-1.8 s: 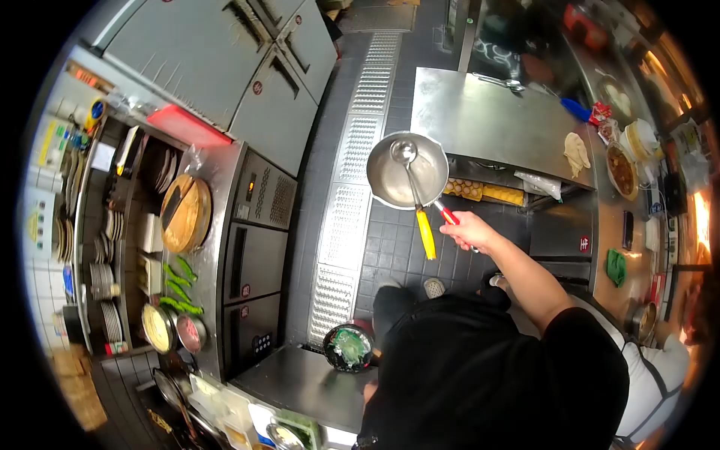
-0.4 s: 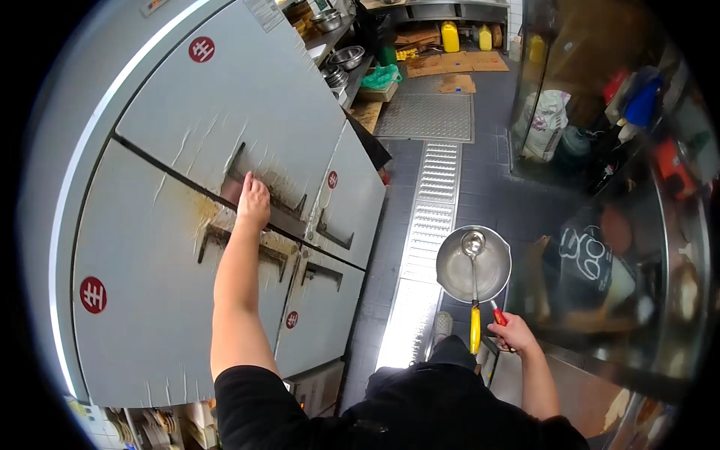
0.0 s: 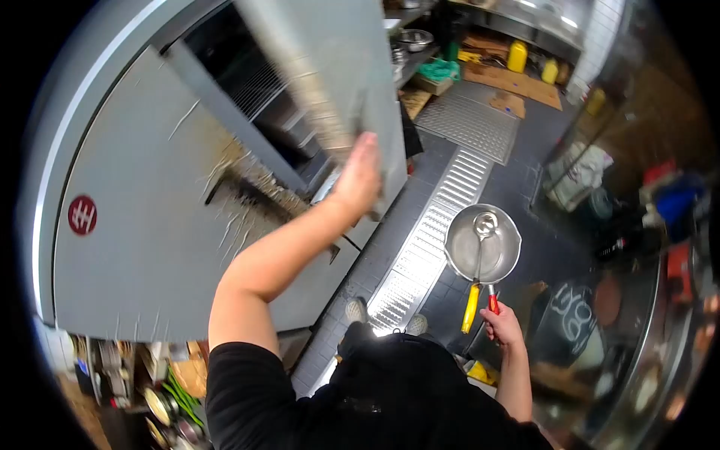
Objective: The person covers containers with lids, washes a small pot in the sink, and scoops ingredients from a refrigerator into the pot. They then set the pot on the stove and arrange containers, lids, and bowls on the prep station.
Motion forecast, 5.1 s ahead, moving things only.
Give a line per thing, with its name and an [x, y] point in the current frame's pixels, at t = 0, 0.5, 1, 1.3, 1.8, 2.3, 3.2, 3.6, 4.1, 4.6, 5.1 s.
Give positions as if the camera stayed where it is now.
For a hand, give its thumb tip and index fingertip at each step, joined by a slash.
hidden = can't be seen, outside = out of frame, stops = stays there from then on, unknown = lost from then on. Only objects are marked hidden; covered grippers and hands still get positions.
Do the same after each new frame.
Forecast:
small steel pot with red handle: [483, 244] [478, 202] [495, 234] [502, 230] [507, 227] [502, 223] [511, 215] [519, 212] [519, 198] [517, 199] [517, 212]
ladle with yellow handle: [477, 276] [480, 231] [483, 241] [490, 237] [497, 236] [498, 241] [504, 233] [515, 231] [517, 220] [511, 214] [515, 230]
grey refrigerator door with quilted lining: [332, 84] [450, 89] [494, 103] stops
steel bowl of brown meat: hidden hidden hidden [320, 75] [320, 75] [320, 75] [329, 74] [350, 72] [337, 81] [255, 77] [236, 94]
left hand: [371, 183]/[368, 165] [382, 184]/[385, 157] [286, 124]/[288, 131] [286, 126]/[287, 129] [282, 128]/[283, 133] [325, 94]/[315, 94] [327, 75]/[318, 77] [349, 79]/[336, 82] [326, 91]/[318, 89] [255, 80]/[240, 85] [247, 88]/[244, 98]
right hand: [482, 312]/[489, 315] [487, 265]/[492, 268] [487, 242]/[490, 244] [495, 235]/[497, 237] [501, 238]/[505, 242] [501, 255]/[506, 257] [507, 247]/[509, 248] [518, 246]/[521, 248] [525, 239]/[528, 240] [519, 233]/[522, 234] [519, 248]/[522, 249]

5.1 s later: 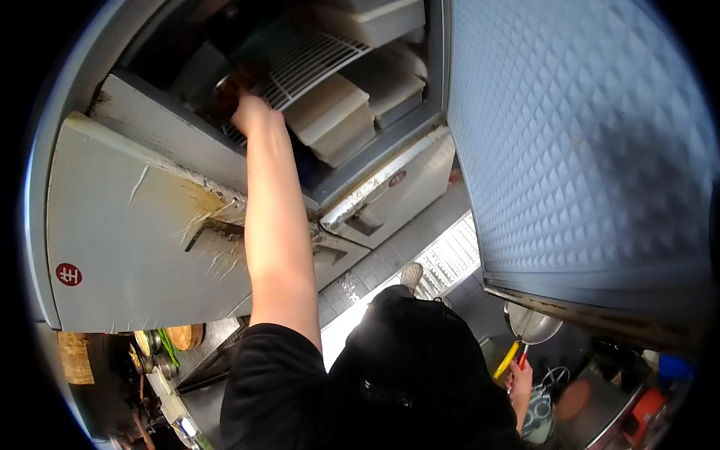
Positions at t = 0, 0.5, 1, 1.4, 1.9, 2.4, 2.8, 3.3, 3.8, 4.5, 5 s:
small steel pot with red handle: [532, 323] [517, 341] [487, 333] [451, 299] [416, 232] [410, 192] [409, 190] [397, 180] [379, 160] [369, 159] [370, 158]
ladle with yellow handle: [519, 341] [504, 359] [478, 351] [451, 321] [419, 256] [412, 218] [413, 216] [399, 209] [378, 187] [307, 133] [320, 147]
cream lidded plastic container: [328, 112] [337, 100] [357, 91] [385, 78] [384, 86] stops
white plastic lid: hidden hidden [326, 115] [326, 115] [314, 112] [320, 115] [325, 107] [357, 77] [379, 75] stops
left hand: [245, 92]/[246, 98] [319, 115]/[321, 121] [360, 112]/[354, 109] [366, 90]/[365, 92] [374, 120]/[361, 115] [370, 120]/[367, 122] [352, 113]/[352, 113] [378, 82]/[376, 73] [353, 205]/[351, 175] [315, 147]/[314, 138] [326, 149]/[325, 146]
right hand: [512, 362]/[514, 363] [493, 388]/[497, 390] [471, 384]/[476, 386] [463, 352]/[466, 350] [436, 283]/[445, 286] [429, 250]/[435, 252] [431, 249]/[436, 251] [419, 242]/[424, 244] [395, 220]/[402, 227] [383, 217]/[388, 221] [380, 216]/[385, 222]

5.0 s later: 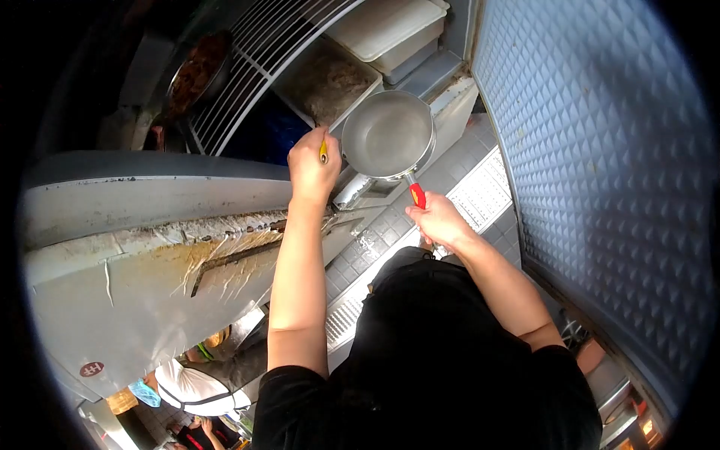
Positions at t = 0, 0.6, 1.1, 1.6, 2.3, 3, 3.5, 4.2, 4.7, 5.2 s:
ladle with yellow handle: [321, 133] [311, 137] [305, 131] [319, 131] [305, 130] [310, 130] [322, 125] [308, 130] [298, 125] [311, 135]
left hand: [329, 135]/[327, 128] [309, 132]/[316, 130] [278, 154]/[287, 146] [319, 127]/[320, 122] [277, 155]/[286, 148] [326, 149]/[320, 135] [311, 134]/[319, 129] [282, 149]/[290, 143] [311, 138]/[305, 126] [293, 142]/[301, 135]
right hand: [408, 209]/[414, 213] [412, 207]/[416, 212] [413, 205]/[421, 209] [416, 203]/[424, 208] stops

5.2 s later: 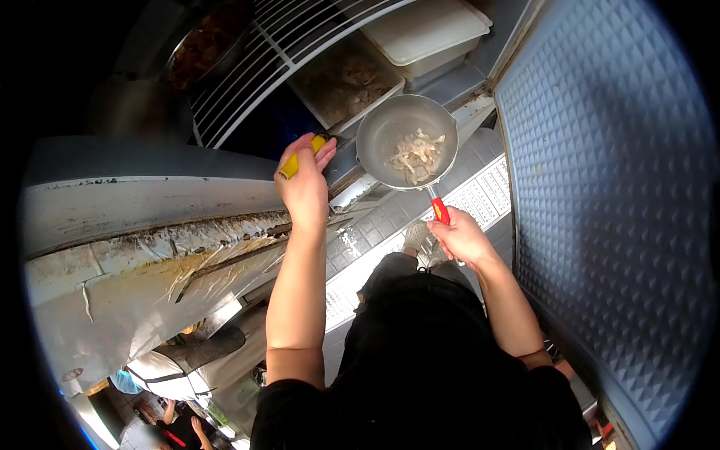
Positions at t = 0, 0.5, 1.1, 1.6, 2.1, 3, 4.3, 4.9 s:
ladle with yellow handle: [325, 136] [321, 131] [370, 192] [380, 200] [394, 218] [396, 187] [336, 185] [323, 141]
left hand: [305, 143]/[313, 134] [290, 160]/[298, 147] [366, 241]/[376, 221] [372, 250]/[382, 228] [379, 266]/[389, 252] [387, 243]/[396, 220] [293, 211]/[306, 196] [329, 177]/[332, 158]

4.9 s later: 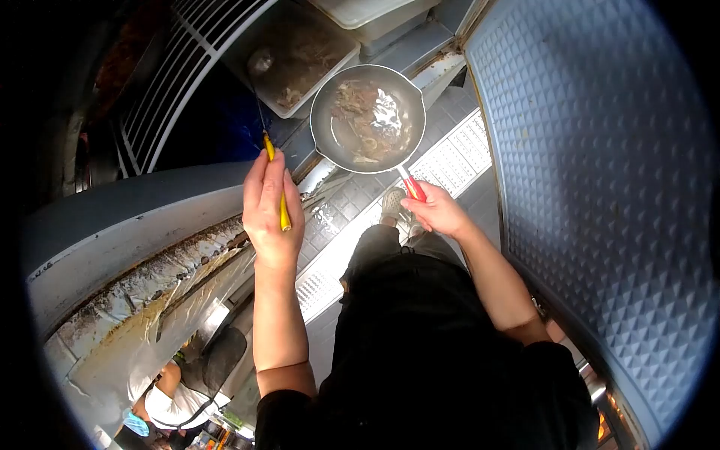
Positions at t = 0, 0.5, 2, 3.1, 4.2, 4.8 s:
small steel pot with red handle: [368, 118] [369, 116] [367, 116] [366, 115] [398, 161] [361, 307]
ladle with yellow handle: [266, 134] [277, 121] [251, 114] [264, 118] [373, 229] [372, 366]
left hand: [280, 175]/[279, 153] [282, 117]/[280, 108] [218, 131]/[230, 119] [267, 121]/[265, 112] [373, 292]/[386, 275] [406, 389]/[402, 386]
right hand: [406, 205]/[411, 204] [403, 205]/[411, 209] [403, 205]/[414, 211] [401, 209]/[409, 214] [430, 268]/[436, 271] [440, 358]/[447, 352]

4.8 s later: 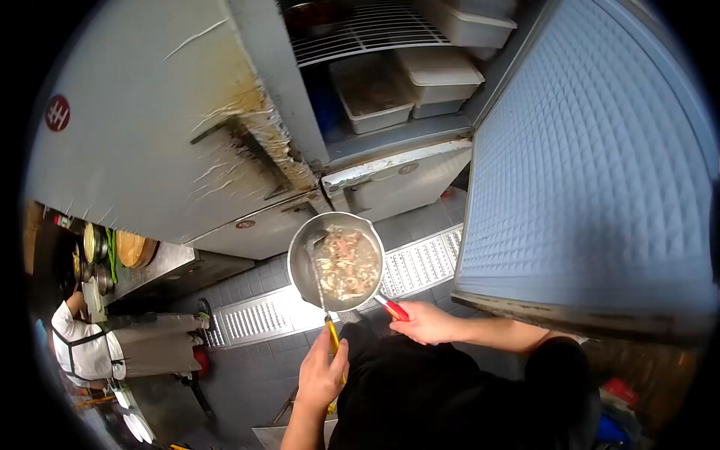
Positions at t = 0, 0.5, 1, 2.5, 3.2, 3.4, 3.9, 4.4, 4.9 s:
small steel pot with red handle: [336, 261] [232, 297] [303, 252] outside stops
ladle with yellow handle: [324, 306] [214, 330] [301, 278] outside hidden hidden hidden hidden hidden
grey refrigerator door with quilted lining: [585, 180] [370, 120] [386, 111] [386, 111] [419, 59] [529, 149] [586, 215] [574, 220] [580, 217]
white plastic lid: [438, 64] [438, 64] [438, 64] [438, 64] [438, 64] [438, 64] [441, 67] [375, 80] [377, 87]
left hand: [343, 358]/[344, 340] [267, 358]/[258, 343] [324, 312]/[328, 288] outside [254, 284]/[236, 268] [317, 216]/[309, 192] [424, 80]/[431, 69] [354, 106]/[359, 91] [355, 116]/[364, 100]
right hand: [391, 326]/[399, 325] [283, 331]/[288, 328] [339, 298]/[338, 298] [281, 381]/[270, 372] [317, 150]/[338, 138] [403, 263]/[403, 245] [510, 335]/[516, 325] [502, 338]/[511, 331] [496, 336]/[507, 329]

